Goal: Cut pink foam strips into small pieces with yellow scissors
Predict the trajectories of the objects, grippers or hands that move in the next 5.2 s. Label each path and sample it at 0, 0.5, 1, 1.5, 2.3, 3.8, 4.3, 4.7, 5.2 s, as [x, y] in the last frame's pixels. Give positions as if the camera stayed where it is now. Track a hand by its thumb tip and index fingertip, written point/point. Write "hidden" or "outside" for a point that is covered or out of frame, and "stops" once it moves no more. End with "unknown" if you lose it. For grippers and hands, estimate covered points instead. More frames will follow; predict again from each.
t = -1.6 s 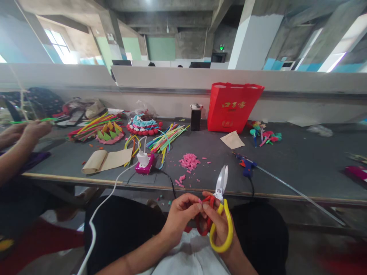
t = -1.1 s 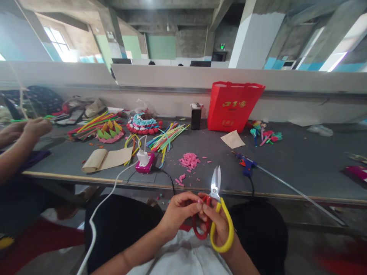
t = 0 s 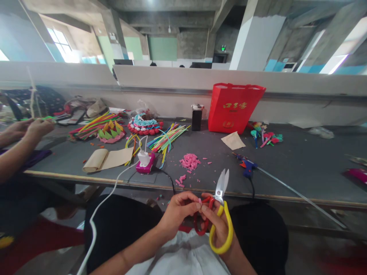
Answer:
yellow and red handled scissors: [218, 206] [209, 223] [205, 224] [205, 223] [205, 222] [205, 222] [208, 222] [213, 209] [213, 203]
small pink foam piece: [200, 201] [191, 189] [190, 190] [190, 190] [190, 189] [189, 189] [189, 192] [195, 199] [198, 206]
left hand: [201, 204]/[200, 205] [193, 193]/[192, 195] [193, 193]/[191, 197] [192, 193]/[190, 197] [191, 193]/[189, 196] [191, 192]/[190, 195] [190, 195]/[189, 197] [196, 200]/[196, 201] [199, 207]/[198, 207]
right hand: [204, 206]/[204, 196] [201, 223]/[206, 208] [198, 226]/[202, 212] [201, 224]/[203, 213] [202, 224]/[206, 212] [201, 224]/[204, 213] [201, 224]/[202, 217] [203, 209]/[200, 203] [202, 207]/[198, 198]

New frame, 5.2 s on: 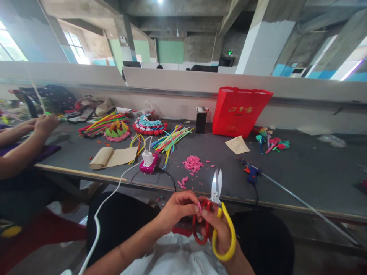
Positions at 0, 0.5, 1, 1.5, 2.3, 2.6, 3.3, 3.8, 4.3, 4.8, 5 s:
yellow and red handled scissors: [215, 207] [217, 206] [216, 208] [206, 223] [204, 220] [204, 220] [207, 228] [207, 230] [209, 231] [203, 236] [203, 236]
small pink foam piece: [200, 209] [200, 205] [200, 204] [192, 189] [190, 187] [191, 188] [192, 192] [193, 193] [192, 193] [190, 162] hidden
left hand: [201, 209]/[200, 210] [201, 207]/[201, 208] [200, 206]/[199, 209] [192, 192]/[192, 195] [191, 191]/[191, 194] [192, 192]/[192, 195] [193, 197]/[191, 199] [192, 198]/[190, 199] [192, 198]/[190, 200] [193, 166]/[192, 165] [189, 170]/[190, 170]
right hand: [204, 209]/[200, 201] [203, 207]/[204, 197] [202, 208]/[203, 199] [199, 222]/[205, 209] [200, 221]/[205, 210] [201, 220]/[205, 211] [197, 230]/[194, 225] [197, 231]/[196, 229] [199, 234]/[196, 236] [195, 241]/[196, 239] [195, 241]/[195, 238]

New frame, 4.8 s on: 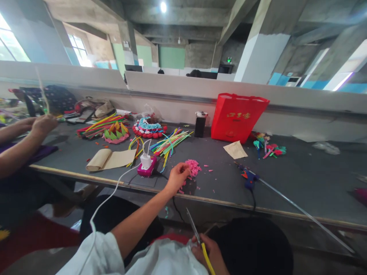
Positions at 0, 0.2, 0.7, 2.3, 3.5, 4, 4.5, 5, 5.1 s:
yellow and red handled scissors: [201, 243] [201, 243] [201, 240] [222, 221] [213, 188] [216, 187] [217, 190] [211, 205] [210, 206]
small pink foam piece: hidden hidden hidden [195, 173] [203, 186] [204, 186] [201, 176] [197, 171] [198, 173]
left hand: [192, 170]/[191, 169] [188, 174]/[189, 174] [184, 181]/[188, 179] [190, 178]/[193, 179] [203, 190]/[202, 192] [204, 190]/[204, 191] [201, 179]/[200, 180] [197, 174]/[196, 175] [198, 175]/[198, 177]
right hand: [192, 247]/[194, 245] [192, 248]/[193, 244] [193, 247]/[193, 243] [214, 214]/[207, 211] [204, 186]/[202, 189] [206, 183]/[204, 187] [207, 186]/[206, 185] [204, 202]/[208, 191] [204, 203]/[208, 192]

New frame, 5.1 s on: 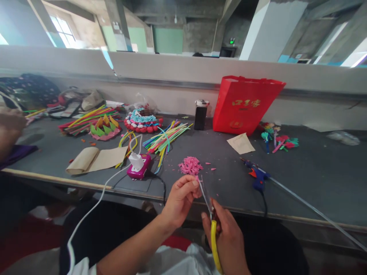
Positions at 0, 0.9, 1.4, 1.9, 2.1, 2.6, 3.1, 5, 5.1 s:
yellow and red handled scissors: [213, 218] [211, 230] [211, 234] [210, 235] [210, 235] [216, 234] [226, 237] [218, 233] [215, 237]
small pink foam piece: [197, 179] [199, 191] [201, 193] [200, 194] [200, 194] [200, 195] [207, 219] [199, 213] [196, 205]
left hand: [198, 182]/[197, 184] [200, 195]/[199, 199] [202, 198]/[201, 202] [201, 199]/[200, 202] [201, 199]/[200, 202] [200, 199]/[199, 203] [202, 221]/[204, 227] [201, 219]/[196, 219] [196, 211]/[193, 211]
right hand: [205, 214]/[209, 199] [205, 228]/[206, 213] [206, 233]/[207, 219] [204, 233]/[205, 218] [205, 232]/[205, 220] [207, 230]/[205, 222] [212, 232]/[208, 230] [205, 229]/[204, 227] [203, 232]/[202, 224]

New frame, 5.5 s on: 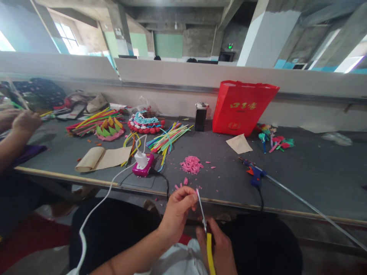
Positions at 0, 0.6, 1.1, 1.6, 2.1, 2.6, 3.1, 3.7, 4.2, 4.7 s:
yellow and red handled scissors: [206, 231] [207, 230] [208, 230] [207, 231] [212, 228] [220, 223] [222, 222] [213, 220] [205, 220] [207, 221]
small pink foam piece: [197, 193] [198, 191] [198, 190] [199, 192] [198, 192] [204, 203] [201, 195] [197, 186] [198, 183] [200, 187]
left hand: [198, 196]/[195, 199] [199, 195]/[196, 198] [199, 195]/[197, 199] [200, 197]/[196, 199] [198, 195]/[195, 199] [199, 204]/[200, 209] [205, 219]/[206, 223] [192, 191]/[194, 195] [193, 190]/[194, 196] [199, 192]/[199, 195]
right hand: [199, 228]/[198, 218] [199, 227]/[197, 221] [199, 226]/[198, 221] [199, 228]/[197, 224] [202, 225]/[201, 221] [208, 218]/[206, 213] [210, 215]/[207, 219] [204, 216]/[206, 208] [201, 216]/[203, 207] [200, 218]/[201, 211]

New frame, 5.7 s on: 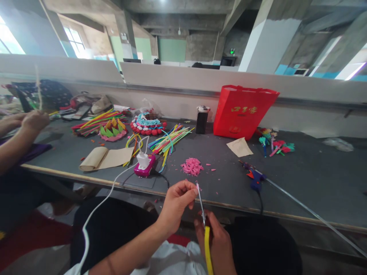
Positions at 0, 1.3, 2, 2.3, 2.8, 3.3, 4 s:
yellow and red handled scissors: [205, 224] [205, 226] [205, 228] [204, 228] [207, 229] [194, 234] [187, 237]
small pink foam piece: [197, 186] [197, 189] [197, 189] [197, 190] [197, 191] [190, 164] hidden
left hand: [199, 190]/[196, 194] [199, 192]/[196, 196] [198, 193]/[196, 197] [198, 193]/[196, 196] [198, 194]/[196, 197] [193, 169]/[192, 166] [186, 182]/[191, 178]
right hand: [198, 222]/[199, 213] [197, 225]/[198, 219] [196, 226]/[195, 223] [196, 227]/[195, 223] [198, 225]/[196, 223] [189, 233]/[188, 233] [187, 246]/[185, 247]

